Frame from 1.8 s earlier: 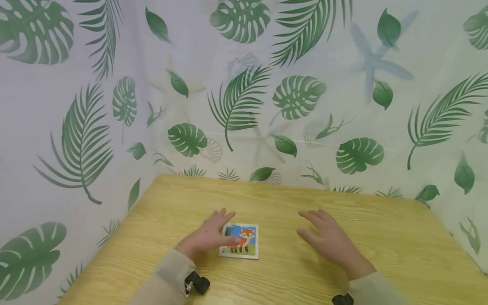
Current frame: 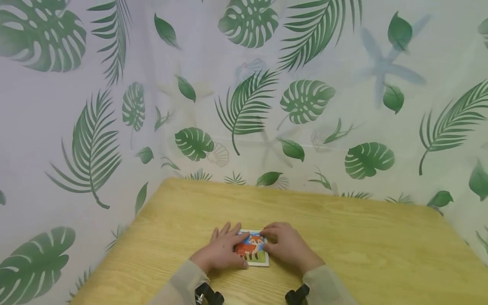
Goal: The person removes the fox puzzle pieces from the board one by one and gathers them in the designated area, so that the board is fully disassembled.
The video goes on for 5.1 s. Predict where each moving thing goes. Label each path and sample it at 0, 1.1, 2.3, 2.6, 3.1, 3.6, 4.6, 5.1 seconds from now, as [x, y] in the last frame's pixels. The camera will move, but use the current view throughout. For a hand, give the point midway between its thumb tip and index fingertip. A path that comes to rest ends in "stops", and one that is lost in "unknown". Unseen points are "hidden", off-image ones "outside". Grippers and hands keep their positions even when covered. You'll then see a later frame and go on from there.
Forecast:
puzzle piece with fox ear and face: [259, 238] [262, 236] [285, 231] [311, 232] [342, 239] stops
right hand: [268, 232] [266, 229] [290, 219] [312, 220] [341, 226] [343, 231] [342, 231] [342, 226]

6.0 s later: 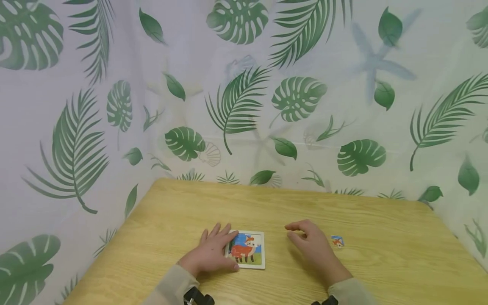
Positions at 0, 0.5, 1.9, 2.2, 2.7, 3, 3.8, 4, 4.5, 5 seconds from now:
blue puzzle piece with orange ear tip: [246, 238] [246, 238] [246, 240] [246, 239] [246, 238] [246, 239] [246, 237] [246, 237] [246, 233] [262, 231]
right hand: [290, 222] [269, 228] [256, 232] [255, 232] [255, 233] [255, 231] [255, 229] [255, 229] [256, 225] [272, 221]

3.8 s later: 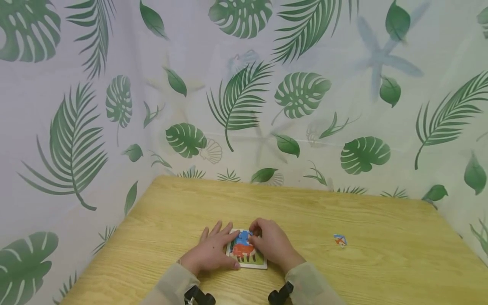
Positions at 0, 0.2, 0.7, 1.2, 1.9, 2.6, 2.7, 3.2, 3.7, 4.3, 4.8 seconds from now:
blue puzzle piece with orange ear tip: [248, 236] [247, 235] [247, 232] [264, 230] [290, 233] [318, 233] stops
right hand: [256, 228] [256, 227] [257, 224] [273, 220] [297, 223] [322, 224] [323, 224] [321, 226] [321, 226] [321, 226] [321, 221]

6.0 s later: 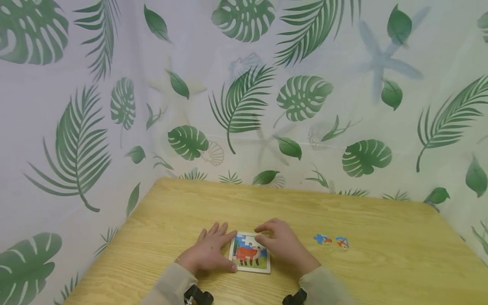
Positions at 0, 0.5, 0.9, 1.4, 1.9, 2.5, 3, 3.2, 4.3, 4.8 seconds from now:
blue sky corner puzzle piece: [240, 240] [240, 240] [240, 240] [240, 240] [240, 239] [240, 239] [241, 238] [241, 237] [275, 233] [295, 234]
right hand: [262, 227] [256, 232] [257, 233] [254, 234] [250, 233] [249, 233] [248, 231] [248, 229] [281, 221] [298, 223]

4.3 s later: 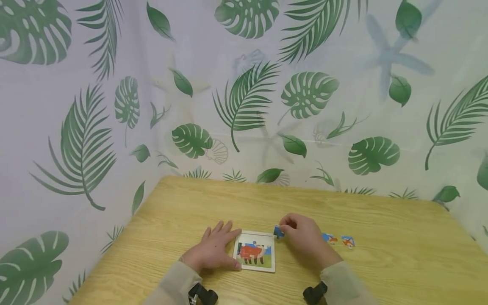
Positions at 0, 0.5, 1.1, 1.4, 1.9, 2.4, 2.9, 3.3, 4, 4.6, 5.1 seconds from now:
blue sky corner puzzle piece: [279, 231] [300, 233] [311, 233] stops
right hand: [285, 220] [302, 221] [312, 222] [309, 224] [310, 225] [310, 224] [312, 221] [312, 218] [290, 225] [277, 234] [274, 242]

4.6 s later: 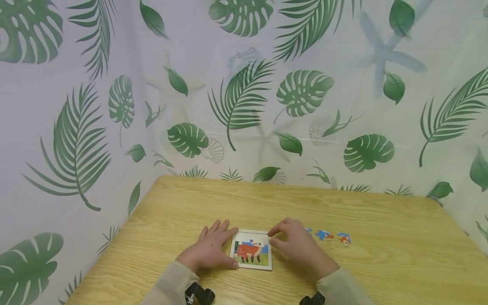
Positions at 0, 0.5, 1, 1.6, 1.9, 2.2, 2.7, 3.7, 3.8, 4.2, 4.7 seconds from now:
puzzle piece with fox chest and sky: [262, 249] [263, 250] [263, 249] [263, 248] [263, 247] [265, 245] [284, 243] [342, 250] [344, 251] stops
right hand: [274, 232] [270, 240] [271, 240] [271, 239] [272, 236] [276, 233] [292, 231] [342, 237] [344, 238] stops

